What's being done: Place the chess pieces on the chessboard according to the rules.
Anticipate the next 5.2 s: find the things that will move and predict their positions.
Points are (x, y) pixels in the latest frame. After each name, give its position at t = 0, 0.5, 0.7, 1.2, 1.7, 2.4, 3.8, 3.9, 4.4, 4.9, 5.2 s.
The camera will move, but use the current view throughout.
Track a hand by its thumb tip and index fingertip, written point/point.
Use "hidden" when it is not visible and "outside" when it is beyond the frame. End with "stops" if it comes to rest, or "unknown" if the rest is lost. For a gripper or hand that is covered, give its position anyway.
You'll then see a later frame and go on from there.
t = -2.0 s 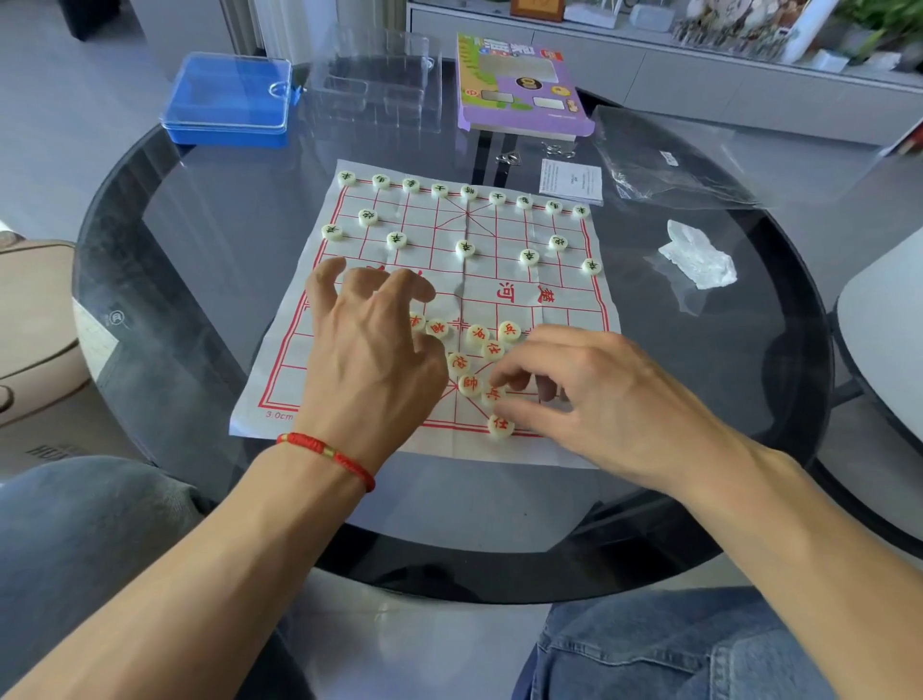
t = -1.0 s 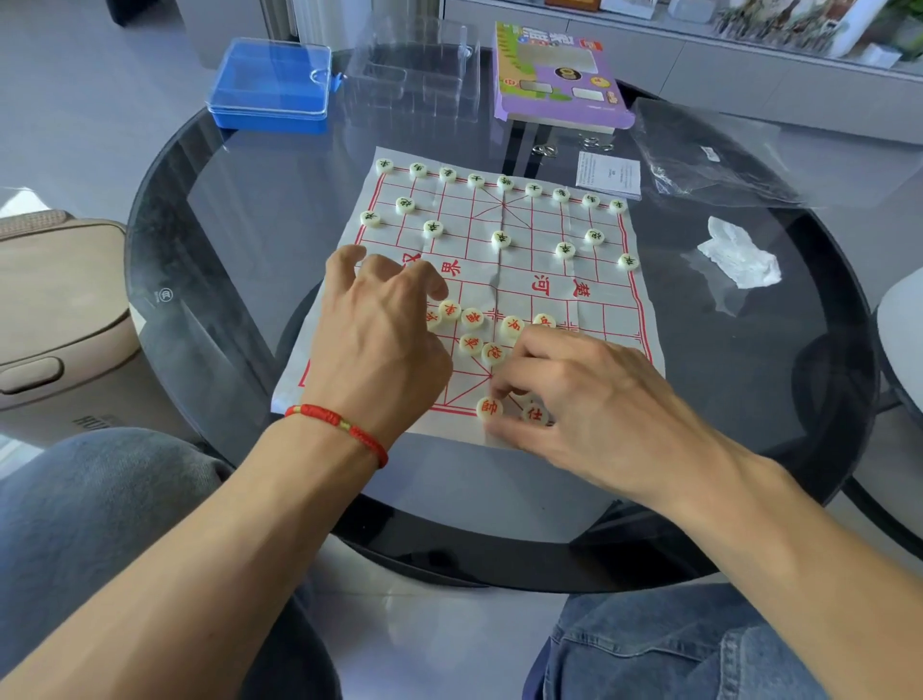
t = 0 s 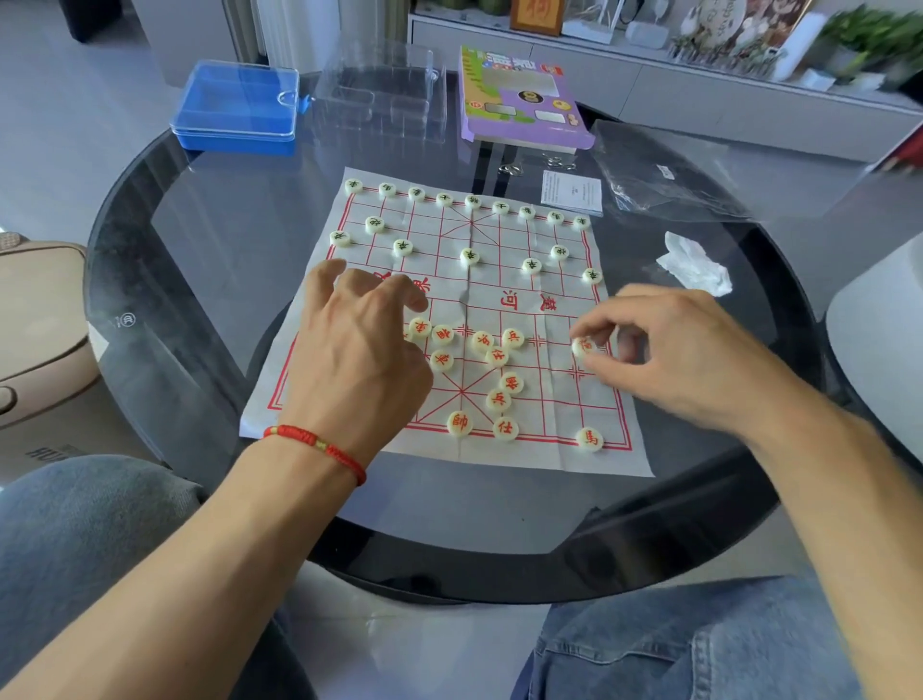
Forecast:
red cannon chess piece: (583, 346) (578, 371) stops
red chariot chess piece: (441, 359) (441, 359) (441, 359) (441, 359) (492, 340) (630, 439) stops
red soldier chess piece: (513, 338) (513, 338) (513, 338) (513, 338) (513, 338) (513, 338) (604, 344) stops
left hand: (396, 337)/(416, 291) (391, 334)/(408, 292) (385, 334)/(400, 294) (374, 335)/(397, 291) (374, 334)/(383, 288) (432, 355)/(454, 338) (371, 360)/(377, 315) (370, 359)/(374, 311) (375, 361)/(380, 308) (384, 351)/(388, 304) (378, 351)/(382, 308)
right hand: (580, 355)/(573, 339) (572, 380)/(573, 351) (570, 375)/(568, 355) (453, 365)/(463, 338) (490, 351)/(490, 335) (631, 451)/(621, 425) (602, 353)/(606, 346) (602, 353)/(606, 345) (602, 352)/(604, 334) (479, 350)/(513, 347) (475, 358)/(487, 351)

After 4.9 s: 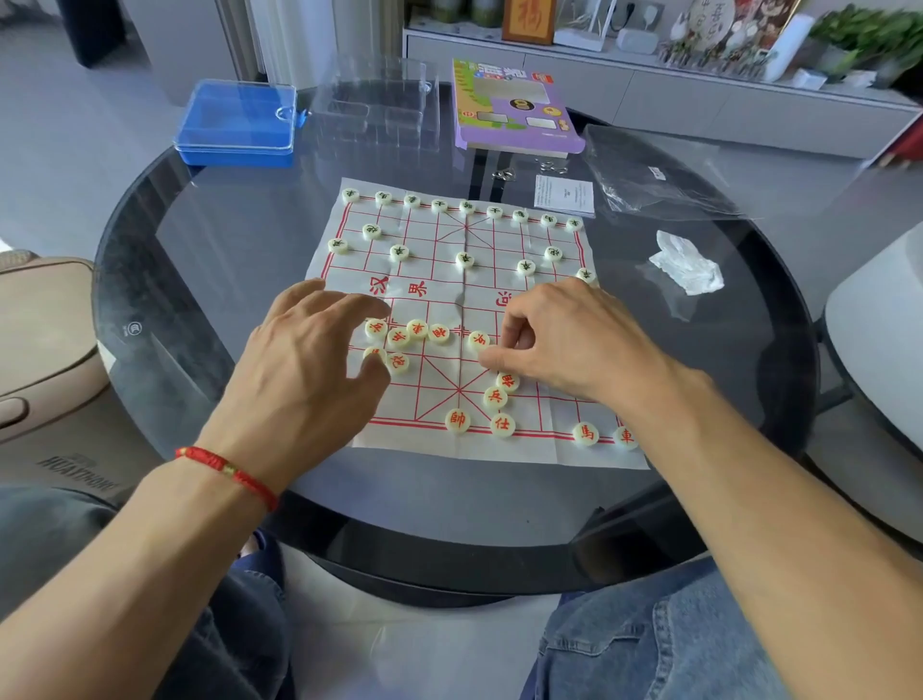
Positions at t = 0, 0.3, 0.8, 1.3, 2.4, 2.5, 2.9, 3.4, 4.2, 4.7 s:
red advisor chess piece: (492, 354) (475, 350) (417, 417) stops
red horse chess piece: (398, 362) (398, 362) (398, 362) (398, 362) (377, 358) (383, 349) (399, 352) (324, 413) stops
red cannon chess piece: (374, 355) (374, 355) (374, 355) (374, 355) (348, 337) (350, 336) (342, 344) stops
left hand: (380, 352)/(384, 307) (375, 352)/(378, 310) (362, 352)/(367, 307) (355, 348)/(367, 323) (331, 318)/(345, 310) (336, 319)/(348, 313) (330, 338)/(347, 306) (278, 342)/(319, 296) (308, 397)/(320, 365) (329, 418)/(337, 390)
right hand: (474, 349)/(508, 345) (470, 357)/(482, 349) (400, 419)/(419, 398) (389, 369)/(419, 351) (367, 361)/(371, 339) (375, 352)/(378, 330) (384, 359)/(390, 334) (316, 413)/(326, 396) (354, 326)/(375, 312) (363, 312)/(373, 306)

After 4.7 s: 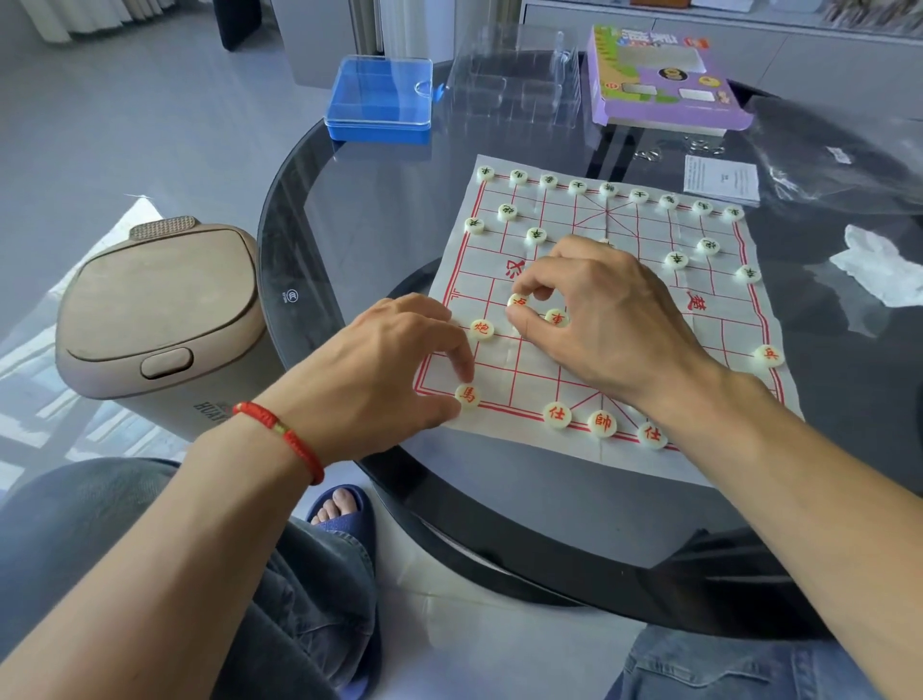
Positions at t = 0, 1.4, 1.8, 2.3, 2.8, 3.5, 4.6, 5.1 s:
red soldier chess piece: (518, 302) (449, 290) stops
red soldier chess piece: hidden (538, 322) (526, 321) (527, 309) stops
red chariot chess piece: (555, 316) (555, 316) (555, 316) (555, 316) (550, 312) (541, 304) (417, 388) (416, 386)
left hand: (472, 404)/(480, 377) (441, 268)/(456, 263) (451, 303)/(466, 275) (452, 300)/(465, 270) (447, 298)/(463, 272) (446, 283)/(458, 250) (434, 383)/(445, 368) (429, 403)/(445, 350)
right hand: (511, 297)/(517, 291) (536, 324)/(532, 299) (515, 321)/(530, 304) (521, 310)/(520, 294) (523, 307)/(543, 278) (537, 311)/(545, 291) (592, 288)/(586, 291) (608, 284)/(599, 285)

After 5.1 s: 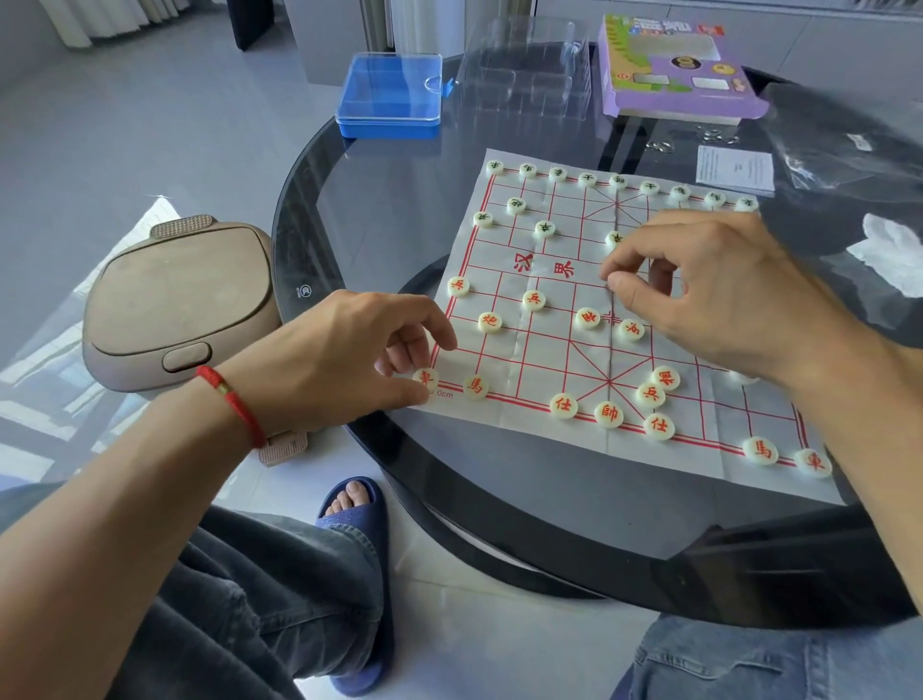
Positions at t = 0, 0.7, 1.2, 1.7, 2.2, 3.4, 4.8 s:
red elephant chess piece: (587, 318) (582, 325) (538, 378) (520, 396) stops
left hand: (438, 394)/(454, 342) (438, 396)/(472, 326) (442, 401)/(479, 326) (441, 400)/(474, 323) (445, 355)/(467, 316) (467, 315)/(490, 293) (500, 298)/(530, 279)
right hand: (616, 276)/(607, 278) (571, 333)/(566, 304) (536, 387)/(505, 356) (518, 410)/(487, 373) (639, 326)/(634, 310) (648, 286)/(638, 266) (669, 388)/(649, 363)

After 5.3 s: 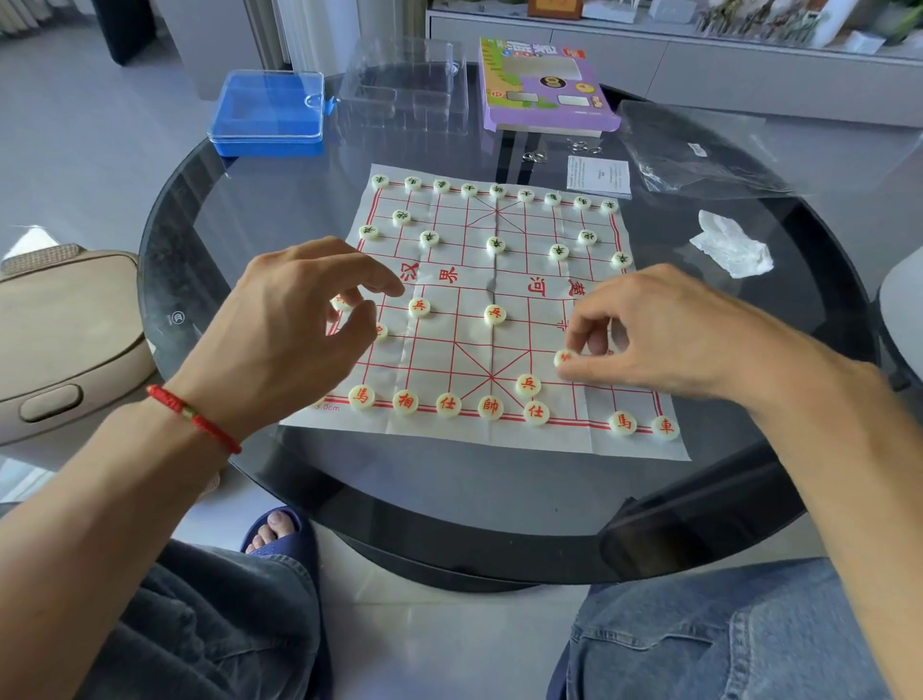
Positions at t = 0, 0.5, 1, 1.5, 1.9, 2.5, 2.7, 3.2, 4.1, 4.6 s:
red elephant chess piece: (565, 359) (578, 417) stops
red soldier chess piece: (528, 385) (528, 385) (528, 385) (585, 293) (566, 324) stops
left hand: (373, 308)/(400, 287) (371, 310)/(396, 292) (375, 309)/(400, 293) (370, 312)/(394, 292) (364, 313)/(391, 294) (363, 308)/(387, 290) (350, 300)/(373, 274) (307, 267)/(341, 238) (371, 255)/(371, 233) (421, 144)/(417, 121)
right hand: (556, 366)/(578, 354) (571, 435)/(586, 395) (542, 392)/(518, 362) (587, 306)/(567, 293) (571, 330)/(551, 319) (594, 301)/(577, 294) (639, 261)/(623, 262) (679, 284)/(634, 266) (675, 269)/(635, 249) (635, 194)/(614, 168)

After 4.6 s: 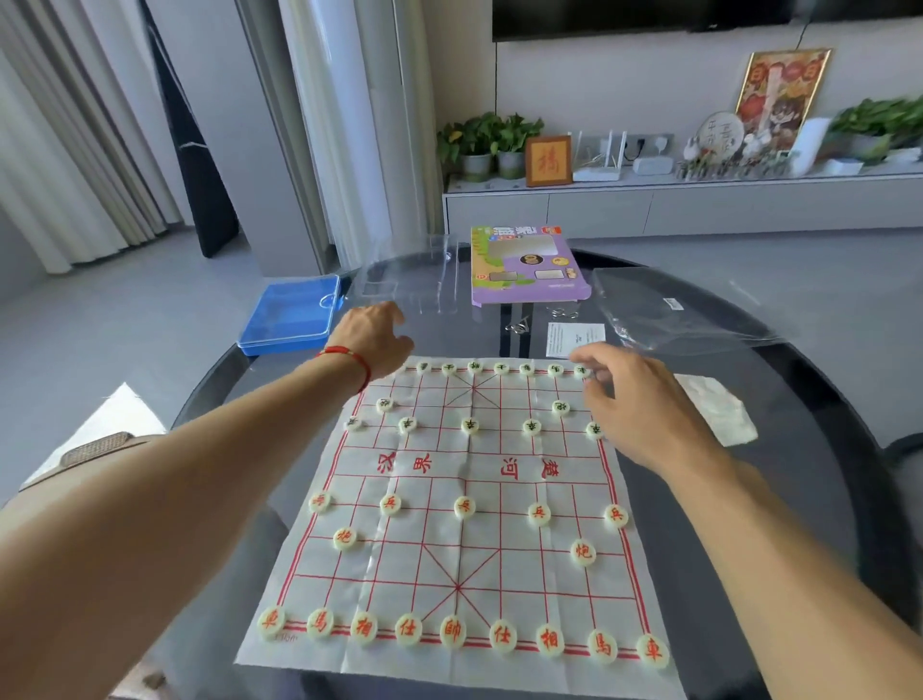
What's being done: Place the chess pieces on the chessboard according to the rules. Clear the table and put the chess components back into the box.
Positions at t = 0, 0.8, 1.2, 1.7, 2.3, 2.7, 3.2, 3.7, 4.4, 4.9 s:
clear plastic packaging tray: (408, 274) (405, 230) (576, 262) outside outside (804, 570) (803, 568) (791, 566) stops
left hand: (404, 338)/(402, 317) (390, 249)/(400, 245) (584, 289)/(602, 275) (754, 463)/(773, 428) (702, 398)/(731, 380) (629, 384)/(668, 380) (517, 350)/(534, 333) (508, 323)/(515, 324) (519, 330)/(519, 322) (521, 294)/(522, 295)
right hand: (592, 375)/(571, 351) (623, 361)/(603, 353) (782, 342)/(743, 358) outside outside outside (918, 509)/outside (792, 409)/(772, 386) (890, 469)/(854, 450) (890, 460)/(855, 446)

